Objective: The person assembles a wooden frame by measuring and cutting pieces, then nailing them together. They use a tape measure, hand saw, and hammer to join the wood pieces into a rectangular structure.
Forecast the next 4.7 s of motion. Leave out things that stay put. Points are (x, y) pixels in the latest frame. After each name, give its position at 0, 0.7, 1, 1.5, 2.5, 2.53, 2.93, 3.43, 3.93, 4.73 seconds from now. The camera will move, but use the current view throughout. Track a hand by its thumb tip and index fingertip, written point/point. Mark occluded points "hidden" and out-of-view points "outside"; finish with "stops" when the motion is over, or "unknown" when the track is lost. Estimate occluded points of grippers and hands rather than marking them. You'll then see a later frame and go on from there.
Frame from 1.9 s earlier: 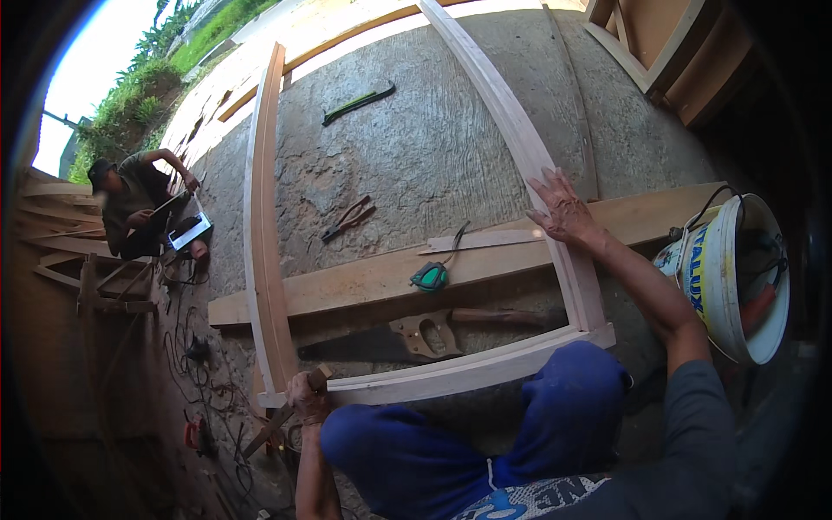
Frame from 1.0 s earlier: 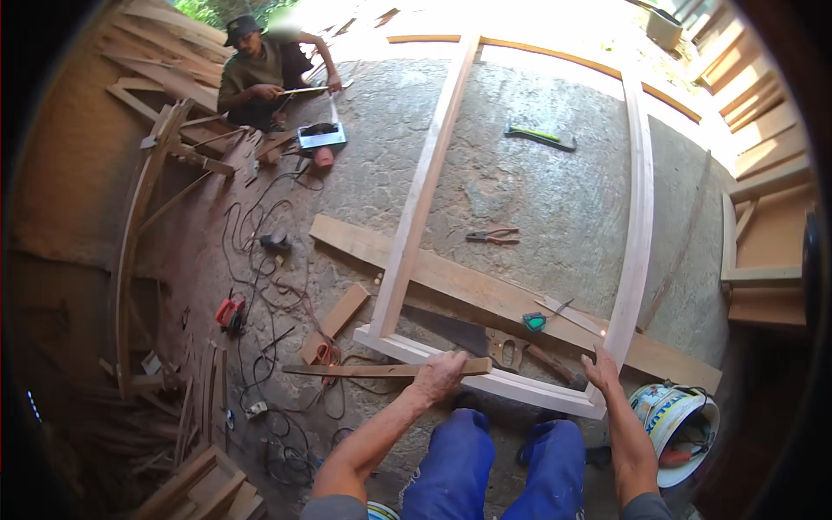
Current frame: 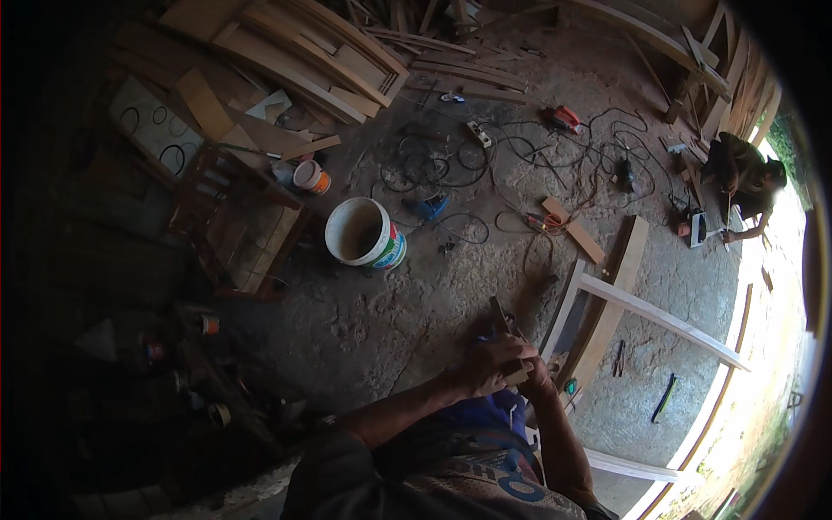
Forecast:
long dark wooden strip: (503, 329) (350, 350) (303, 367) (296, 368) (233, 338) (232, 339) (225, 351) (210, 361) (221, 388) (230, 391)
left hand: (526, 371)/(533, 353) (358, 341)/(347, 329) (295, 359)/(297, 352) (258, 383)/(260, 384) (202, 343)/(204, 342) (202, 343)/(204, 342) (201, 348)/(202, 348) (203, 363)/(202, 362) (219, 383)/(219, 384) (229, 407)/(234, 403)
right hand: (520, 345)/(510, 336) (562, 345)/(565, 341) (489, 253)/(502, 228) (430, 188)/(446, 173) (363, 197)/(361, 201) (365, 197)/(362, 200) (333, 200)/(338, 198) (282, 252)/(281, 239) (251, 286)/(257, 285) (196, 362)/(198, 363)

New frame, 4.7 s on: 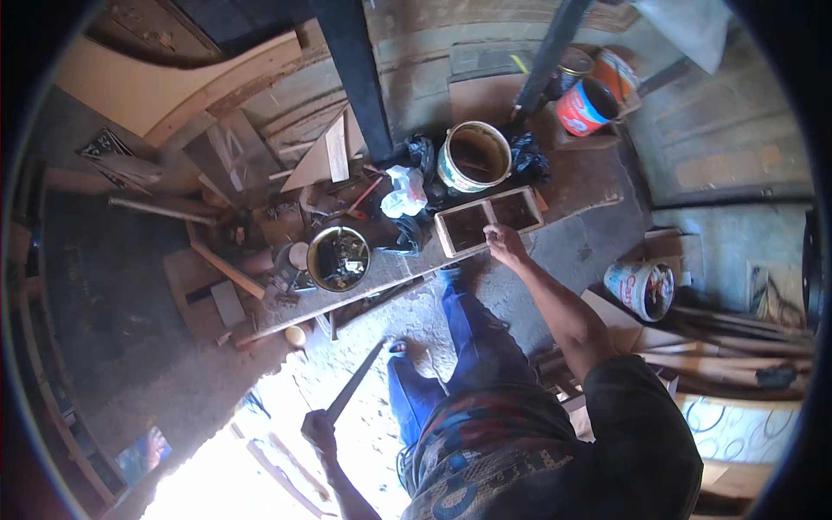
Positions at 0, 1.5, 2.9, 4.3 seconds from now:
long dark wooden strip: (354, 383) (367, 378) (371, 375) (375, 380)
left hand: (317, 416)/(323, 413) (336, 423)/(338, 424) (336, 425)/(344, 424) (345, 431)/(349, 430)
right hand: (487, 234)/(484, 233) (472, 228)/(473, 228) (476, 230)/(472, 227) (475, 218)/(477, 221)

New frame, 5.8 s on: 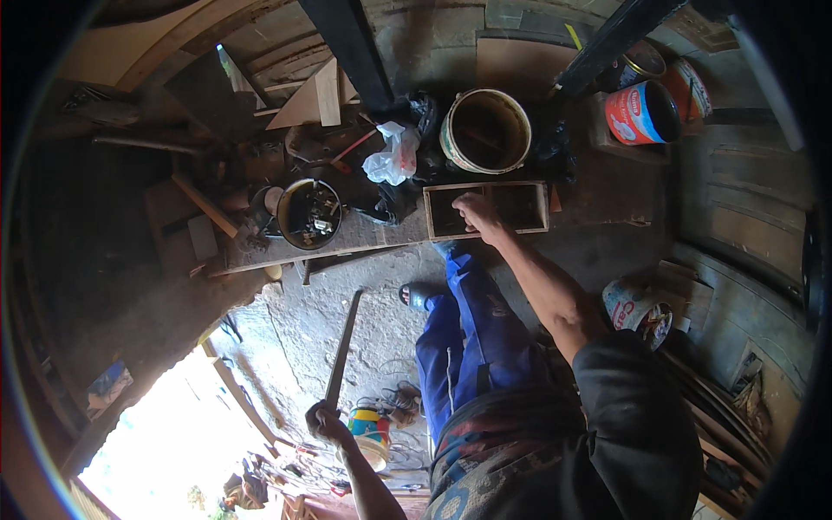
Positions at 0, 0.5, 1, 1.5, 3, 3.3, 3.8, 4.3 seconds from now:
long dark wooden strip: (343, 351) (348, 349) (343, 352) (337, 371) (250, 485) (228, 490) (216, 405) (180, 378)
left hand: (314, 409)/(319, 403) (328, 417)/(331, 410) (322, 413)/(325, 404) (330, 413)/(331, 406) outside outside (275, 459)/(281, 450) (266, 459)/(269, 453)
right hand: (457, 206)/(456, 209) (441, 207)/(444, 209) (462, 203)/(463, 205) (461, 224)/(462, 227) (262, 400)/(246, 399) (234, 413)/(227, 407) (208, 381)/(203, 373) (183, 369)/(179, 358)

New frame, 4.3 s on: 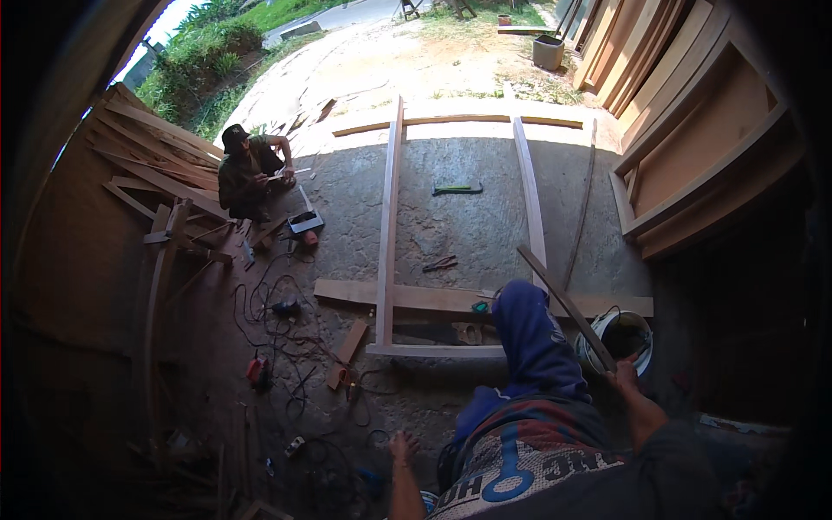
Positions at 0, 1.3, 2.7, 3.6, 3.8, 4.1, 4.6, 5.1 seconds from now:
long dark wooden strip: (568, 308) (481, 111) (464, 116) stops
green-handled hammer: (456, 191) (456, 191) (456, 191) (456, 191) (456, 191) (456, 191) (456, 191) (424, 168)
left hand: (398, 431)/(405, 430) (436, 133)/(436, 138) (420, 115)/(416, 117) (417, 159)/(422, 155) (441, 203)/(445, 214) (455, 204)/(458, 216) (448, 204)/(450, 215) (424, 176)/(422, 184)
right hand: (602, 374)/(615, 371) (502, 109)/(509, 105) (477, 110)/(479, 107) (425, 129)/(413, 125) (432, 114)/(422, 109) (441, 106)/(435, 103) (453, 107)/(448, 105) (451, 106)/(447, 104)

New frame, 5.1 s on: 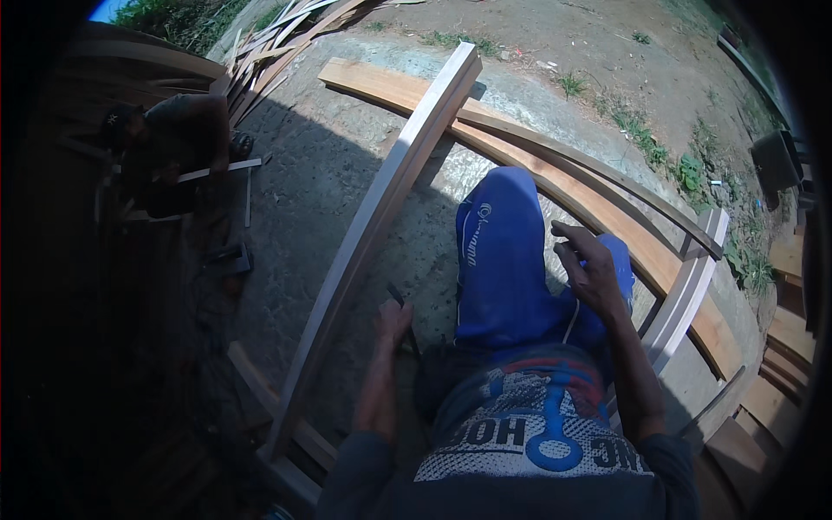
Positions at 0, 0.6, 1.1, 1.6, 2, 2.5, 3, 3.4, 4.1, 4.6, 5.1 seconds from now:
green-handled hammer: (404, 318) (392, 359) (411, 308) (606, 189) (656, 239) (705, 281) (681, 346) (694, 331) (730, 281) (736, 272) (731, 267)
small metal nails: hidden hidden hidden hidden hidden (671, 252) (707, 236) (702, 241) (704, 248) stops
left hand: (410, 307)/(402, 313) (422, 343)/(412, 356) (398, 291)/(402, 295) (563, 166)/(573, 181) (636, 219)/(637, 237) (667, 257)/(664, 259) (709, 239)/(705, 239) (705, 244)/(703, 242) (706, 249)/(704, 246) stops
right hand: (560, 250)/(554, 227) (585, 259)/(583, 237) (546, 246)/(541, 225) (572, 227)/(579, 216) (620, 247)/(617, 248) (676, 280)/(675, 275) (659, 346)/(659, 345) (674, 335)/(672, 332) (703, 298)/(720, 288) (704, 301)/(727, 283) (701, 298)/(720, 281)

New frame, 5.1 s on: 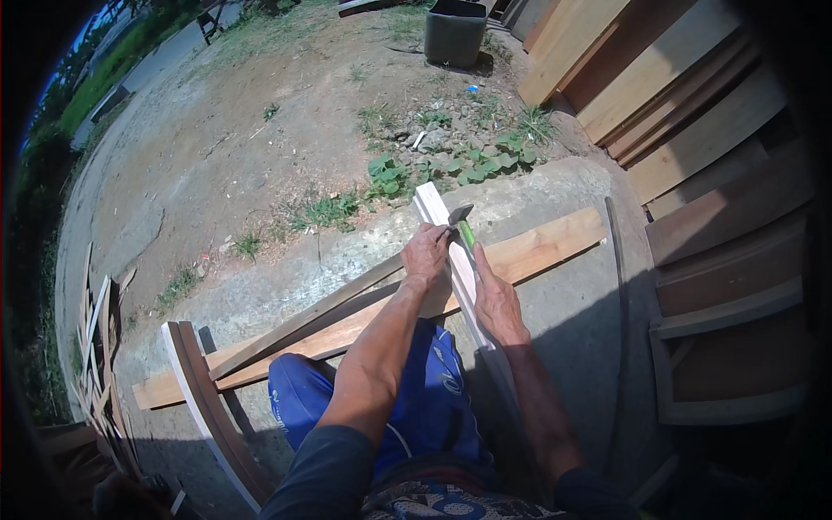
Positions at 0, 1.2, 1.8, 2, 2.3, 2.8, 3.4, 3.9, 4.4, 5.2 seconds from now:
long dark wooden strip: (331, 303) (321, 278) (322, 280) (324, 278) (324, 280) (321, 284) (320, 282) (321, 278) (311, 286) (320, 282)
green-handled hammer: (468, 239) (477, 218) (481, 245) (475, 248) (488, 238) (505, 224) (474, 231) (490, 217) (466, 207) (483, 211)
left hand: (449, 234)/(447, 227) (320, 274)/(299, 294) (321, 273)/(300, 293) (320, 273)/(300, 294) (321, 274)/(301, 296) (324, 274)/(304, 296) (327, 269)/(307, 289) (326, 269)/(305, 290) stops
right hand: (481, 285)/(481, 248) (452, 223)/(453, 227) (486, 259)/(489, 242) (482, 265)/(483, 247) (484, 263)/(495, 235) (492, 273)/(501, 229) (486, 264)/(488, 226) (487, 263)/(498, 223) (463, 229)/(482, 202) (484, 254)/(494, 220)

